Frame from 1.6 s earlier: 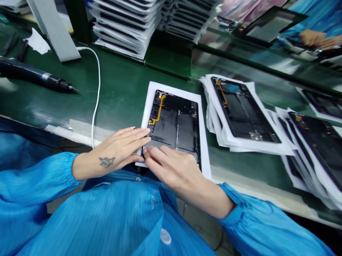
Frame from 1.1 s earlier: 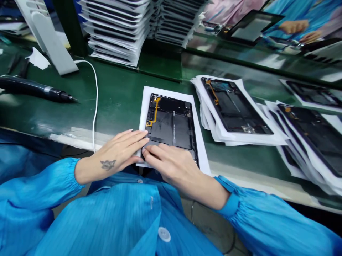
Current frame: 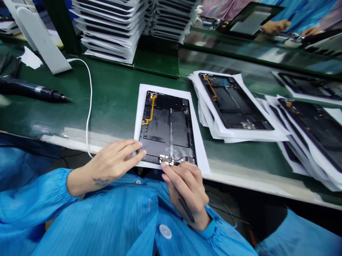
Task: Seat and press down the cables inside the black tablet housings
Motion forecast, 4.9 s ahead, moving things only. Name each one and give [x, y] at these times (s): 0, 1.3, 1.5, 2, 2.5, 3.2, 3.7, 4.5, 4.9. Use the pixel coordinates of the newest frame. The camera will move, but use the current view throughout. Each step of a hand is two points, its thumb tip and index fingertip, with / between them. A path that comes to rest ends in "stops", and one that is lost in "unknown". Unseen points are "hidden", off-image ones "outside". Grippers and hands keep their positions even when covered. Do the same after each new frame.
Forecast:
black tablet housing on white foam sheet: [167, 129] [167, 129] [167, 129] [167, 129] [167, 129] [174, 39] outside hidden hidden
black tweezers: [182, 200] [177, 167] [193, 171] [184, 187] [162, 180] [169, 165] [164, 164] hidden hidden
left hand: [132, 157]/[144, 152] [133, 162]/[143, 154] [137, 161]/[146, 154] [149, 163]/[156, 154] [138, 161]/[142, 162] outside outside [150, 117]/[181, 115] [217, 114]/[207, 122]
right hand: [167, 172]/[161, 164] [158, 160]/[150, 160] [171, 162]/[164, 162] [166, 171]/[158, 168] [161, 165]/[153, 165] [164, 149]/[158, 147] [160, 149]/[155, 149] [247, 136]/[235, 133] [262, 124]/[245, 129]

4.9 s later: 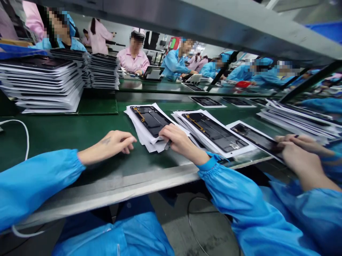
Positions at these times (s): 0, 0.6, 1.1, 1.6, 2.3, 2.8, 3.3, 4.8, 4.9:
black tablet housing on white foam sheet: [153, 120] [123, 144] [115, 154] stops
black tweezers: hidden [188, 188] [110, 209] [102, 204] [105, 194] [104, 195] [103, 206] [101, 198] [101, 198]
left hand: [136, 137]/[137, 143] [107, 155]/[108, 146] [84, 184]/[88, 183] [90, 181]/[86, 188] [88, 183]/[90, 182] [87, 180]/[89, 181] [80, 189]/[86, 186] [82, 182]/[85, 180] [82, 181]/[85, 179]
right hand: [166, 134]/[161, 140] [170, 184]/[155, 174] [101, 200]/[89, 199] [106, 188]/[93, 184] [97, 182]/[92, 191] [97, 182]/[91, 185] [96, 190]/[87, 184] [93, 184]/[87, 191] [92, 183]/[87, 191]

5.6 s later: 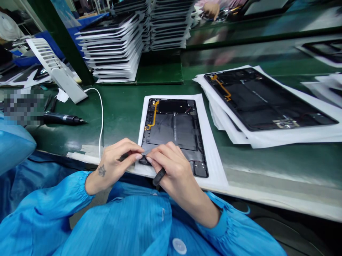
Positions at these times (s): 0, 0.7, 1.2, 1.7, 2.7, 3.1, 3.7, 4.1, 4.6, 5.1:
black tweezers: [160, 174] [162, 181] [153, 184] [159, 185] hidden hidden hidden [192, 174] [161, 192] [168, 197]
left hand: [141, 154]/[144, 153] [140, 152]/[142, 154] [135, 157]/[139, 156] [133, 165]/[141, 156] [143, 163]/[150, 146] [144, 164]/[150, 146] [145, 163]/[150, 145] [127, 160]/[138, 150] [130, 162]/[143, 156] [132, 162]/[145, 156]
right hand: [151, 157]/[146, 162] [153, 161]/[145, 156] [151, 163]/[143, 157] [143, 175]/[144, 153] [158, 163]/[145, 158] [152, 162]/[149, 164] [150, 163]/[149, 166] [172, 157]/[162, 143] [152, 177]/[145, 168] [160, 181]/[151, 172]

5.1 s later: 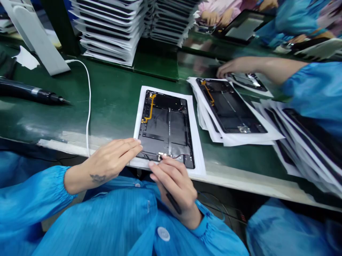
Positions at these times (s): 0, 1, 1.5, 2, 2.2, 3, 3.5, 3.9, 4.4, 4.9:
black tablet housing on white foam sheet: [166, 127] [166, 127] [166, 127] [166, 127] [166, 127] [166, 127] [166, 127] [166, 121] outside outside
black tweezers: [165, 188] [166, 154] [165, 155] [182, 161] [188, 169] [189, 177] [153, 170] [157, 154] [162, 160] [160, 166]
left hand: [128, 154]/[142, 148] [139, 157]/[148, 150] [130, 158]/[143, 152] [128, 154]/[140, 151] [131, 153]/[139, 152] [142, 165]/[145, 158] [136, 158]/[139, 157] [142, 108]/[144, 126] outside outside
right hand: [155, 173]/[149, 165] [151, 148]/[144, 152] [150, 149]/[143, 153] [164, 154]/[157, 156] [170, 159]/[163, 159] [168, 166]/[160, 166] [155, 163]/[151, 165] [162, 146]/[155, 153] [161, 150]/[155, 152] [160, 155]/[154, 158]

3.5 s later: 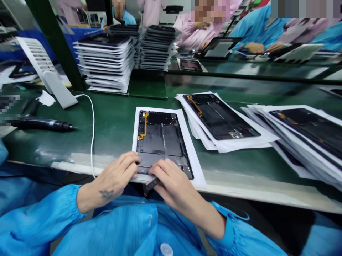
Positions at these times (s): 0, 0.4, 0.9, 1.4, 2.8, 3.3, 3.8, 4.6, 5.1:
black tablet housing on white foam sheet: [161, 143] [161, 136] [143, 45] [87, 0] hidden hidden hidden hidden hidden
black tablet housing on white foam sheet: [218, 116] [218, 116] [218, 116] [218, 116] [214, 113] [167, 136] [165, 145] stops
black tweezers: [153, 183] [152, 167] [159, 173] [158, 179] hidden [308, 212] [173, 197] [157, 192] [156, 186]
left hand: [136, 173]/[139, 172] [134, 128]/[140, 143] [118, 23]/[118, 28] [104, 11]/[97, 1] [229, 115]/[216, 127] [165, 141]/[160, 134] [138, 161]/[141, 161] [144, 172]/[150, 174] [146, 166]/[147, 168]
right hand: [154, 176]/[150, 179] [155, 159]/[149, 165] [156, 163]/[151, 165] [157, 168]/[151, 171] [249, 137]/[235, 139] [264, 194]/[228, 181] [157, 185]/[150, 182] [155, 172]/[147, 174] [152, 169]/[146, 173]

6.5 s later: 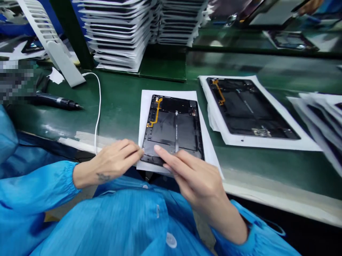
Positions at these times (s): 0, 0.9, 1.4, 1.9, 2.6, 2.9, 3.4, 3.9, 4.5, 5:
black tweezers: hidden hidden hidden [172, 163] [168, 190] [192, 205] [171, 160] [176, 166] [187, 192] [161, 174]
left hand: [137, 156]/[146, 150] [144, 159]/[149, 143] [144, 159]/[150, 140] [132, 155]/[141, 142] [131, 155]/[146, 153] [136, 157]/[148, 153] [146, 160]/[154, 153] [136, 161]/[147, 155] [153, 162]/[159, 155] [138, 162]/[140, 165]
right hand: [170, 162]/[155, 145] [157, 157]/[144, 151] [148, 159]/[148, 161] [164, 156]/[157, 142] [159, 173]/[153, 161] [173, 174]/[165, 164] [156, 154]/[149, 157] [161, 159]/[153, 160] [168, 172]/[160, 170] [162, 163]/[151, 163]

